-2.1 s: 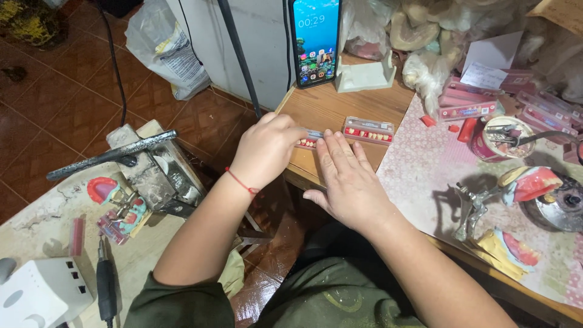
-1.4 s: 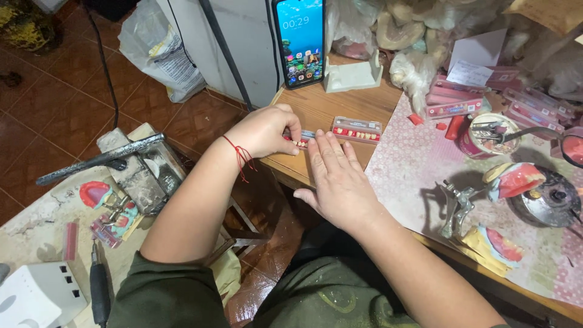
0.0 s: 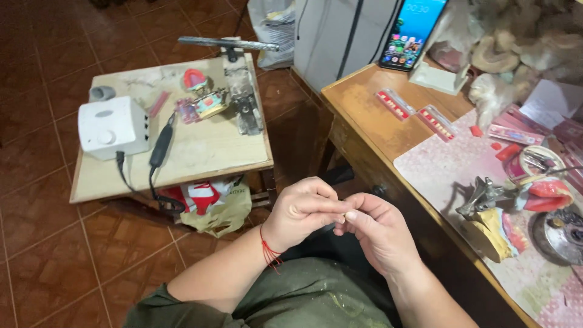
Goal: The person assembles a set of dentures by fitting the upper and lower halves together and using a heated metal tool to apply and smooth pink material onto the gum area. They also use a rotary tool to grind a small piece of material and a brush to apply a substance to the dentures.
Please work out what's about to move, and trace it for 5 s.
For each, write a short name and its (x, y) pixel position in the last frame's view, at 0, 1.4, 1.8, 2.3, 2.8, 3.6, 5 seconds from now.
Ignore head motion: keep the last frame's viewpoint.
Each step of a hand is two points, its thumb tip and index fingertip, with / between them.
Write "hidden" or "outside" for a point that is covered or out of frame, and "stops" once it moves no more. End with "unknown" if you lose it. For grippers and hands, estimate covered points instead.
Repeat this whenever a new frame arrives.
black rotary grinding handpiece: (162, 144) (175, 132) (173, 151) (278, 150) (272, 169) (279, 171) (273, 183)
small artificial tooth: (347, 214) hidden hidden hidden hidden hidden (245, 170)
left hand: (342, 217)/(347, 208) (190, 153)/(189, 153) (180, 177)/(178, 177) (166, 140)/(165, 139) (163, 138)/(166, 138) (251, 179)/(251, 174) (250, 172)/(246, 166)
right hand: (346, 213)/(341, 215) (219, 194)/(215, 184) (210, 169)/(207, 173) (270, 141)/(265, 146) (269, 154)/(261, 165) (257, 182)/(260, 184) (250, 184)/(273, 190)

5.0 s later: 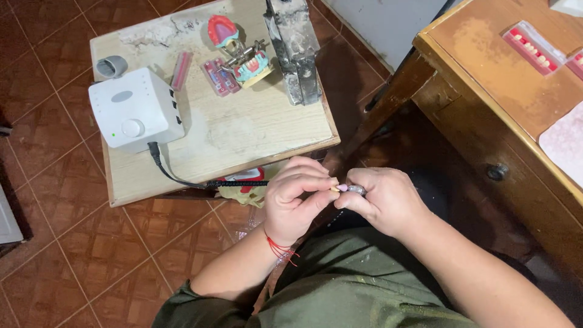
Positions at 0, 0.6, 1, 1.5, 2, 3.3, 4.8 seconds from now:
right hand: (331, 197)/(354, 195) (336, 192)/(352, 193) (336, 191)/(353, 194) (335, 189)/(357, 193) (335, 191)/(356, 189) (337, 188)/(358, 197) (335, 194)/(357, 187)

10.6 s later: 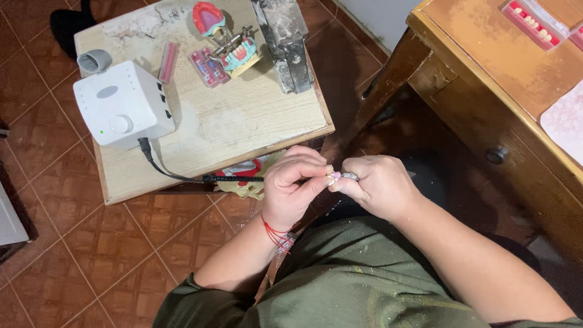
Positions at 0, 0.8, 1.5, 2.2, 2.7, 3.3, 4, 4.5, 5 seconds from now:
black rotary grinding handpiece: (351, 177) (353, 174) (353, 173) (352, 177) (363, 170) (368, 163) (377, 146) (367, 141) (336, 163)
left hand: (333, 175)/(329, 170) (337, 179)/(334, 172) (333, 177)/(330, 170) (334, 178)/(334, 172) (332, 170)/(330, 165) (335, 175)/(339, 169) (297, 160)/(302, 154) (164, 132)/(175, 132) (323, 197)/(321, 191)
right hand: (330, 180)/(350, 182) (330, 183)/(355, 179) (330, 181)/(353, 178) (330, 180)/(350, 183) (335, 169)/(345, 177) (339, 177)/(337, 178) (358, 156)/(350, 149) (343, 154)/(348, 148) (311, 133)/(306, 118)

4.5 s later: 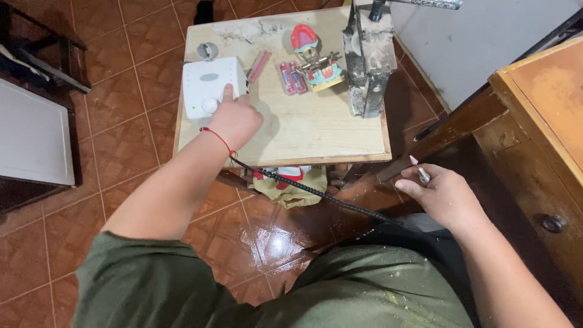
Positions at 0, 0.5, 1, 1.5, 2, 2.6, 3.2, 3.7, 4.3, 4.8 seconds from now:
black rotary grinding handpiece: (424, 178) (396, 187) (271, 117) (275, 109) (275, 109) (275, 109) (275, 109) (275, 109) hidden hidden
left hand: (240, 123)/(247, 125) (376, 215)/(375, 209) (282, 139)/(281, 136) (396, 185)/(392, 193) (443, 194)/(439, 195) outside outside outside outside outside
right hand: (398, 184)/(402, 179) (380, 154)/(378, 141) (428, 163)/(423, 126) (389, 174)/(391, 167) (482, 236)/(479, 219) outside outside outside outside outside

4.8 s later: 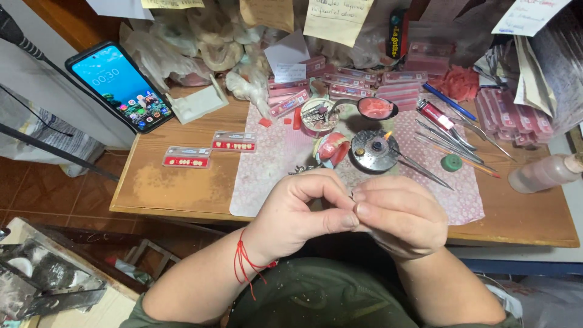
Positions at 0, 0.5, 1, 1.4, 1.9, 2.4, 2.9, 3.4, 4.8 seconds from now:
small artificial tooth: (353, 202) hidden hidden hidden (367, 166) (342, 170) stops
metal articulator with upper and lower denture models: (328, 155) (328, 182) (329, 185) (321, 197) (321, 198) (317, 202) stops
left hand: (361, 223)/(358, 212) (332, 179)/(329, 129) (334, 161)/(329, 136) (349, 172)/(346, 157) (336, 178)/(356, 155) (336, 178)/(347, 158) (333, 177)/(350, 156) (333, 177)/(352, 155) (333, 176)/(347, 158)
right hand: (347, 218)/(356, 212) (392, 180)/(397, 174) (405, 187)/(408, 181) (407, 184)/(409, 180) (367, 170)/(374, 157) (343, 172)/(346, 163) (340, 174)/(342, 164) (339, 176)/(342, 166) (341, 171)/(341, 166)

